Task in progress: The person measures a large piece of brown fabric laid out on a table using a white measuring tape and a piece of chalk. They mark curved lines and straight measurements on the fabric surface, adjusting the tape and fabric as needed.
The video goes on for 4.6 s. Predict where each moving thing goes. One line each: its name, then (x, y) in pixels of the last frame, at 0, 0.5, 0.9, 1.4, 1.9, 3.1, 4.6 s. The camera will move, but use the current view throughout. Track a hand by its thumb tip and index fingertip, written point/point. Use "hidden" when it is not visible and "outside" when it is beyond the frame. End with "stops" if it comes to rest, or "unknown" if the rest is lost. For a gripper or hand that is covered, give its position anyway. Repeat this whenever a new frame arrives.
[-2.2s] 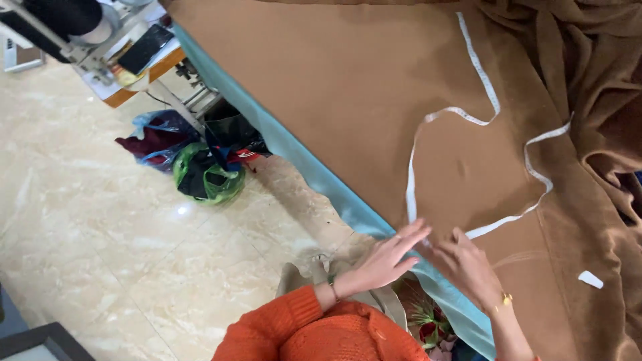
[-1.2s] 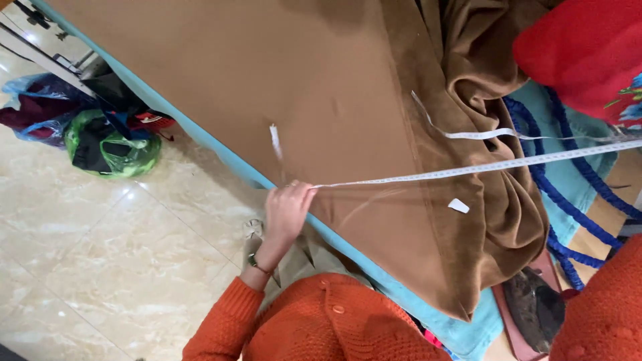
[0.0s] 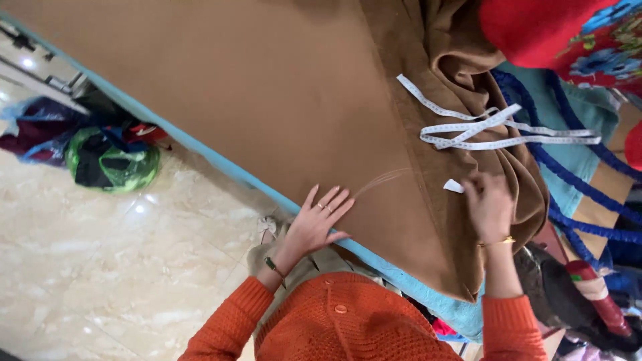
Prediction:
white tailor's chalk: (453, 187) (451, 185) (339, 224) (333, 223) (372, 193) (408, 178) (361, 193)
left hand: (351, 235)/(354, 199) (313, 235)/(333, 213) (309, 232)/(328, 220) (309, 231)/(325, 222) (311, 230)/(325, 221) (306, 230)/(324, 222) (324, 227)/(342, 205)
right hand: (467, 181)/(474, 176) (444, 185)/(453, 187) (337, 227)/(340, 219) (330, 228)/(331, 223) (376, 196)/(381, 191) (415, 179)/(422, 178) (366, 196)/(369, 189)

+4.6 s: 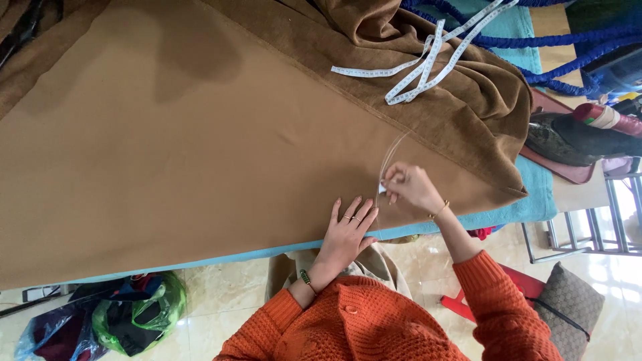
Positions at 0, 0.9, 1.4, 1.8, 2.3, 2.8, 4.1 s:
white tailor's chalk: (382, 188) (385, 169) (400, 150) (381, 180) (387, 200) (382, 175) (464, 165)
left hand: (378, 238)/(377, 210) (376, 239)/(377, 211) (377, 234)/(376, 210) (367, 196)/(373, 176) (368, 195)/(375, 175) (369, 185)/(377, 165) (459, 230)/(462, 198)
right hand: (388, 186)/(385, 179) (392, 168)/(390, 163) (406, 148)/(408, 142) (387, 180)/(383, 177) (389, 198)/(388, 200) (387, 175)/(383, 171) (449, 117)/(450, 110)

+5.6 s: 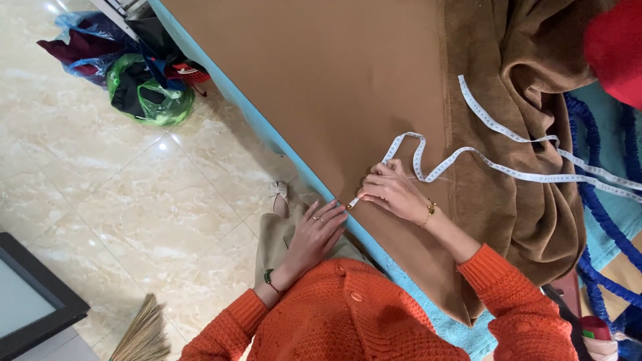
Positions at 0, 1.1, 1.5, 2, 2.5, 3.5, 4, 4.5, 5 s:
white measuring tape: (507, 170) (508, 171) (514, 174) (517, 174) (522, 174) (563, 181) (568, 174) (552, 174) (545, 176)
left hand: (344, 227)/(348, 214) (348, 205)/(344, 211) (346, 205)/(343, 211) (347, 204)/(343, 210) (350, 205)/(346, 206) (388, 180)/(383, 183) stops
right hand: (360, 198)/(366, 196) (368, 196)/(374, 193) (389, 188)/(391, 185) (399, 184)/(399, 182) (397, 182)/(400, 182) (456, 181)/(460, 179) (521, 197)/(528, 192) (421, 173)/(424, 175) (440, 181)/(434, 174)

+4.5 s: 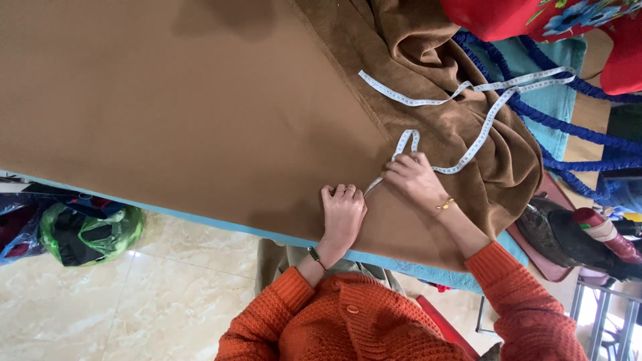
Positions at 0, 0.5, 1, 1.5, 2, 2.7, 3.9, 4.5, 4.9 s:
white tailor's chalk: hidden hidden hidden hidden hidden (444, 209) (395, 172) (401, 163) (403, 164)
left hand: (357, 200)/(356, 205) (358, 200)/(356, 204) (358, 200)/(356, 202) (388, 197)/(392, 178) (386, 197)/(388, 178) (383, 196)/(389, 175) (382, 194)/(389, 177) (379, 198)/(388, 177) (357, 226)/(353, 202)
right hand: (384, 178)/(387, 178) (403, 176)/(395, 171) (400, 177)/(398, 175) (402, 178)/(399, 175) (401, 177)/(398, 174) (443, 212)/(453, 211) (396, 175)/(397, 173) (405, 165)/(407, 163) (405, 164)/(406, 163)

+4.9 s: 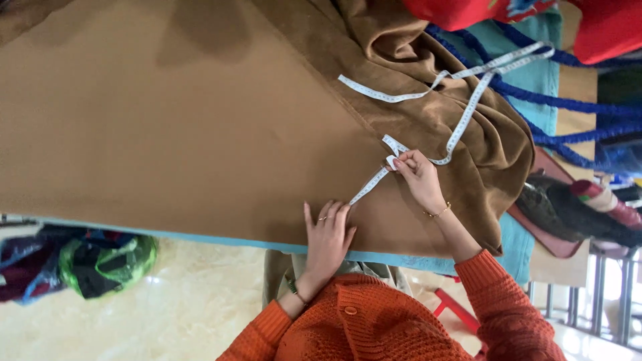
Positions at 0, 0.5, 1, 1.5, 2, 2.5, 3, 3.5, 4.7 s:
white measuring tape: (469, 108) (460, 133) (452, 161) (453, 169) (456, 167) (456, 162) (455, 159) (453, 158) (460, 142)
white tailor's chalk: (392, 161) (418, 166) (446, 172) stops
left hand: (355, 228)/(348, 205) (346, 251)/(326, 236) (354, 268)/(340, 254) (353, 267)/(341, 253) (357, 268)/(345, 253) (348, 247)/(343, 249) (343, 249)/(345, 256) (343, 249)/(345, 257) (345, 218)/(349, 225)
right hand: (394, 161)/(395, 160) (406, 173)/(403, 164) (344, 242)/(348, 237) (347, 252)/(353, 245) (346, 248)/(350, 243) (346, 248)/(351, 242) (360, 217)/(361, 214) (357, 213)/(364, 210) (369, 190)/(370, 188)

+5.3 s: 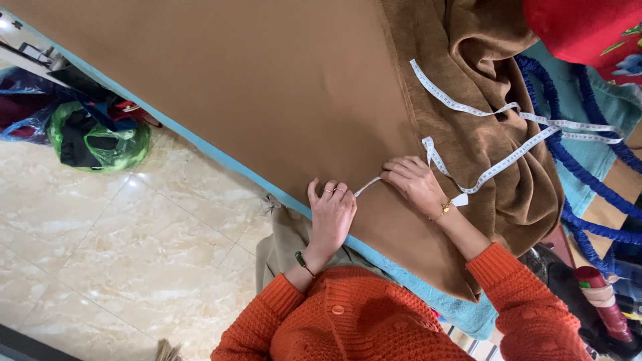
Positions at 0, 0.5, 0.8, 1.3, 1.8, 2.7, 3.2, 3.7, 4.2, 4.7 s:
white measuring tape: (498, 166) (498, 167) (497, 166) (498, 163) (498, 164) (517, 154) (532, 160) (515, 157) (517, 158) (521, 155)
white tailor's chalk: (460, 201) (460, 201) (460, 201) hidden hidden hidden (460, 198) (455, 198) (420, 163) (414, 167)
left hand: (350, 196)/(348, 201) (375, 176)/(373, 180) (374, 171)/(375, 177) (371, 174)/(374, 174) (370, 175)/(374, 175) (397, 184)/(403, 176) (396, 187)/(401, 176) (392, 190)/(401, 174) (394, 189)/(403, 174) (397, 187)/(404, 175)
right hand: (385, 176)/(386, 178) (384, 177)/(388, 179) (407, 173)/(409, 167) (415, 170)/(415, 169) (416, 172)/(416, 172) (443, 177)/(434, 165) (452, 199)/(474, 196) (448, 199)/(456, 197) (417, 166)/(422, 158) (411, 169)/(416, 163)

